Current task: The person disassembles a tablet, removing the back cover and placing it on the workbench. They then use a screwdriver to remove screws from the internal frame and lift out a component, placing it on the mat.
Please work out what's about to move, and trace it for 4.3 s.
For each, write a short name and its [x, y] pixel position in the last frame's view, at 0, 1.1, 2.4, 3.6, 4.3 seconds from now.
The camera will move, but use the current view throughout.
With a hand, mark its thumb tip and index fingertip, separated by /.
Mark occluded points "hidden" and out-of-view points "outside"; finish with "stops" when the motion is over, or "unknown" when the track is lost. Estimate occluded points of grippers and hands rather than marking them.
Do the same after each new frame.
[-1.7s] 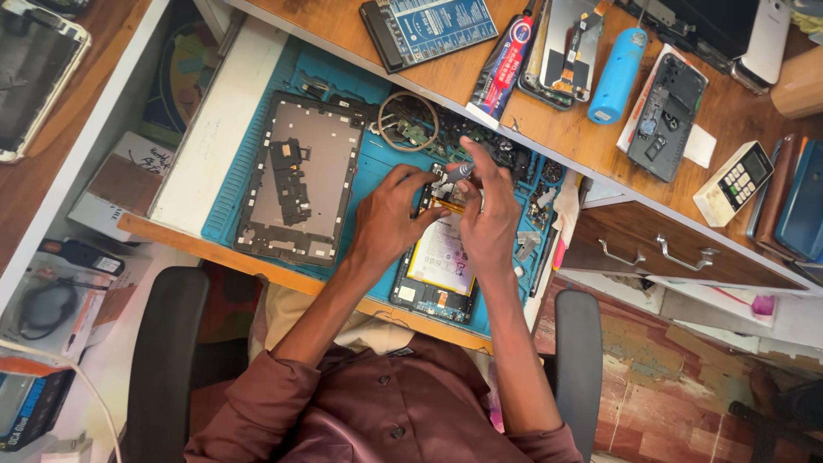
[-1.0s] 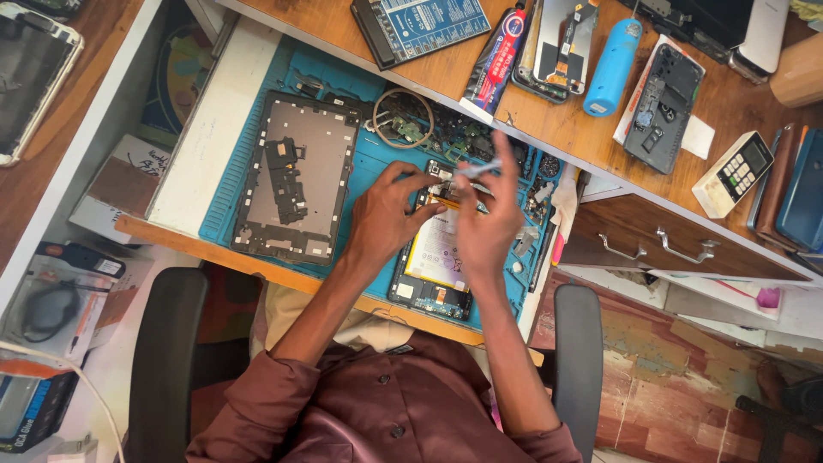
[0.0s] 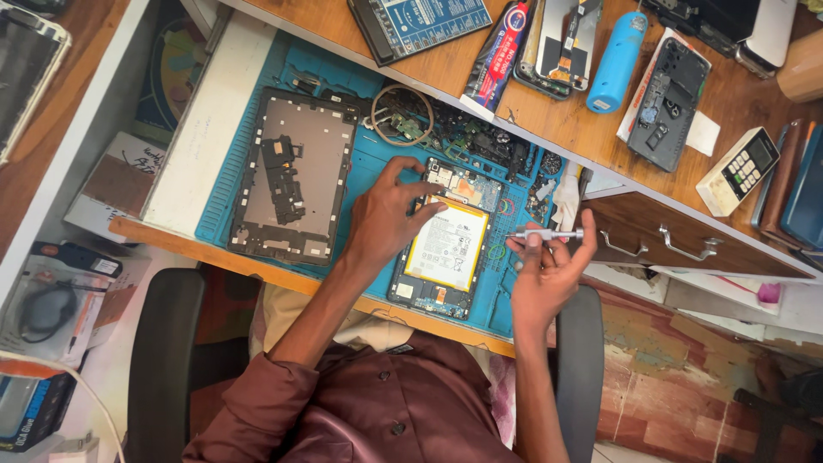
small silver precision screwdriver: [548, 234] [507, 221] [514, 223] [453, 170] [441, 171]
left hand: [443, 211]/[439, 190] [452, 226]/[454, 217] [451, 226]/[458, 217] [427, 194]/[419, 177] [425, 193]/[417, 177]
right hand: [533, 234]/[587, 213] [504, 222]/[547, 198] [495, 225]/[560, 200] [443, 175]/[480, 137] [450, 185]/[453, 141]

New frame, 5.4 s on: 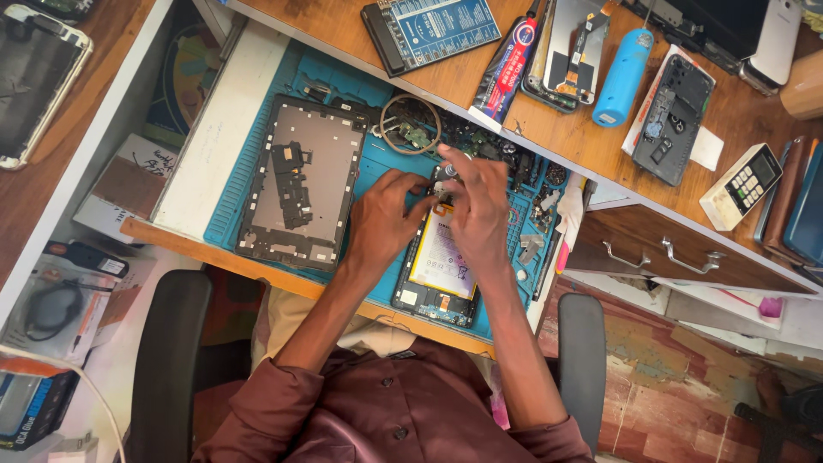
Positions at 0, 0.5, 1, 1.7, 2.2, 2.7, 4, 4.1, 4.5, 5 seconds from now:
small silver precision screwdriver: [445, 176] [445, 175] [442, 175] [507, 179] [547, 281] [501, 267] [427, 261] [433, 279] [516, 290] [506, 304]
black plastic speaker cover piece: [291, 184] [291, 184] [291, 184] [291, 184] [291, 184] [291, 184] [365, 266] [379, 283] [460, 276] [441, 301]
left hand: [431, 197]/[424, 182] [425, 192]/[423, 185] [423, 191]/[421, 184] [427, 199]/[422, 187] [439, 279]/[447, 223] [335, 221]/[315, 167] [352, 286]/[340, 283] [370, 294]/[359, 292] [425, 279]/[430, 248] [403, 278]/[398, 271]
right hand: [445, 184]/[444, 147] [458, 180]/[444, 147] [459, 184]/[441, 138] [483, 183]/[542, 146] [548, 259]/[550, 250] [481, 257]/[486, 236] [446, 235]/[411, 239] [434, 247]/[423, 259] [490, 286]/[494, 287] [486, 302]/[480, 307]

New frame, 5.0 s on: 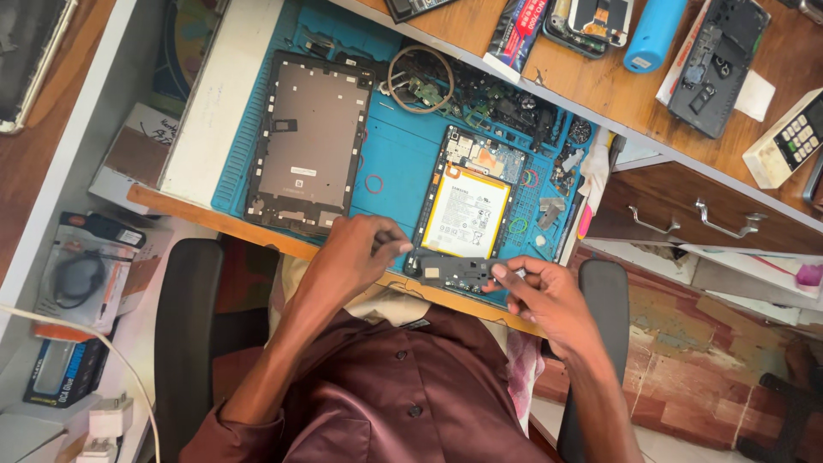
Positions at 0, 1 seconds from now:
right hand: [498, 272]/[491, 277] [469, 270]/[497, 286]

